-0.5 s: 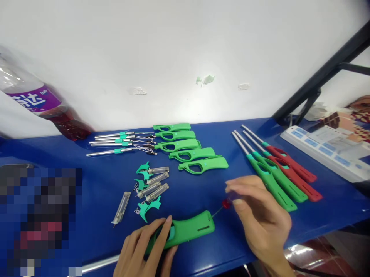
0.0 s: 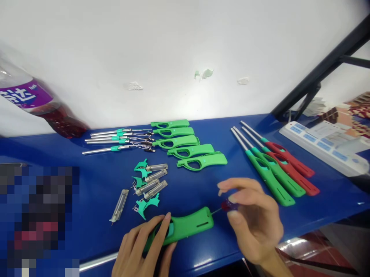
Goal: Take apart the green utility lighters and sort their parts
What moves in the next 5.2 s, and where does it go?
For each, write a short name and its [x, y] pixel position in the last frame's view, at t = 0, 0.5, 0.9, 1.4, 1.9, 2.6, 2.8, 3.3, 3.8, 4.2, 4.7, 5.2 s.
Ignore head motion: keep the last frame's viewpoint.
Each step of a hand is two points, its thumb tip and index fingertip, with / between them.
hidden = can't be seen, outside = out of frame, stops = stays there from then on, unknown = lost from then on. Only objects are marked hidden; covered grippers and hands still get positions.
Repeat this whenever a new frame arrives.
small red-purple screwdriver: [227, 205] [223, 192] [228, 205] [231, 208] [224, 210] [233, 205] [233, 216] [243, 206] [253, 197] [230, 218] [230, 214] [225, 218]
right hand: [227, 205]/[229, 197] [219, 195]/[230, 179] [229, 202]/[241, 203] [237, 206]/[249, 207] [232, 214]/[244, 220] [226, 201]/[255, 195] [225, 204]/[253, 213] unknown

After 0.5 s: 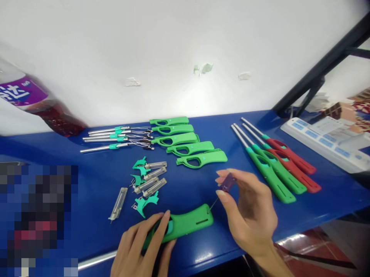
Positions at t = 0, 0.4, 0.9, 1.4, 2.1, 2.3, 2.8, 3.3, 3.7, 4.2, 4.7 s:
small red-purple screwdriver: [223, 189] [228, 203] [231, 206] [223, 208] [233, 203] [233, 214] [244, 204] [253, 195] [230, 215] [230, 212] [224, 216]
right hand: [219, 193]/[230, 177] [229, 200]/[241, 201] [237, 203]/[249, 205] [232, 213]/[244, 219] [226, 199]/[255, 194] [225, 202]/[253, 212] unknown

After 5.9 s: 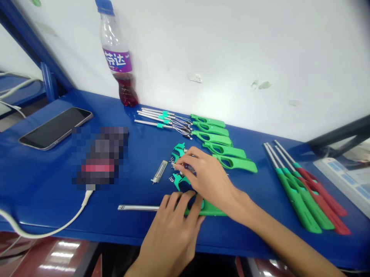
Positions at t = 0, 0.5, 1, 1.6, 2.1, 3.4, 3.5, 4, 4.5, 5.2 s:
green utility lighter body: [208, 209] [213, 212] [235, 224] [230, 212] [207, 218] [227, 221] [228, 221] [224, 219] [232, 220] [234, 219]
small red-purple screwdriver: hidden [240, 197] [280, 228] [279, 231] [239, 214] [274, 237] [272, 235] [273, 237] [277, 241] [283, 246]
teal plastic trigger: hidden hidden hidden hidden hidden [219, 220] [219, 220] [208, 196] [204, 191] [204, 191]
clear fuel tank: hidden hidden hidden hidden hidden [239, 217] [238, 216] [241, 216] [243, 215] [246, 215]
metal nozzle tube with teal collar and wires: hidden hidden hidden hidden hidden [165, 208] [163, 212] [186, 206] stops
left hand: [198, 214]/[203, 194] [201, 216]/[207, 191] [191, 234]/[205, 216] [199, 216]/[204, 203] [182, 217]/[194, 205] [196, 218]/[211, 215] [196, 220]/[211, 216] [198, 204]/[210, 198] [215, 217]/[232, 212] [219, 217]/[232, 209]
right hand: [177, 165]/[176, 167] [212, 194]/[214, 195] [252, 235]/[243, 216] [252, 216]/[242, 205] [199, 229]/[204, 213] [250, 223]/[238, 213] [248, 221]/[238, 212] [251, 220]/[242, 212] [253, 222]/[246, 214] [258, 222]/[252, 216]

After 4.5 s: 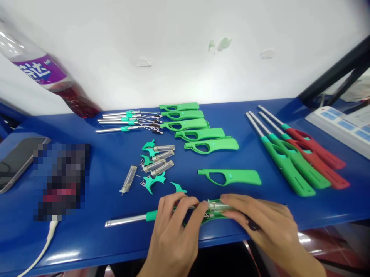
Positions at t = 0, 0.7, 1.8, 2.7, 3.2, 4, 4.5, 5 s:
green utility lighter body: [208, 212] [209, 211] [198, 213] [205, 217] [202, 217] [203, 215] [216, 210] [230, 164]
small red-purple screwdriver: [254, 225] [260, 230] [235, 210] [248, 228] [252, 231] [249, 230] [269, 232] [268, 174]
clear fuel tank: [217, 205] [219, 205] [193, 186] [198, 186] stops
metal nozzle tube with teal collar and wires: [142, 218] [142, 218] [142, 218] [143, 224] [114, 204] [115, 135] [111, 137] [117, 136]
left hand: [193, 212]/[207, 204] [196, 212]/[206, 201] [158, 203]/[170, 193] [135, 235]/[173, 213] [125, 204]/[148, 190] [139, 142]/[138, 131] [133, 146]/[145, 139] [176, 199]/[198, 187]
right hand: [230, 209]/[223, 202] [234, 208]/[228, 203] [210, 196]/[202, 186] [221, 221]/[213, 206] [223, 221]/[214, 206] [225, 222]/[212, 206] [241, 218]/[231, 199] [244, 171]/[235, 158]

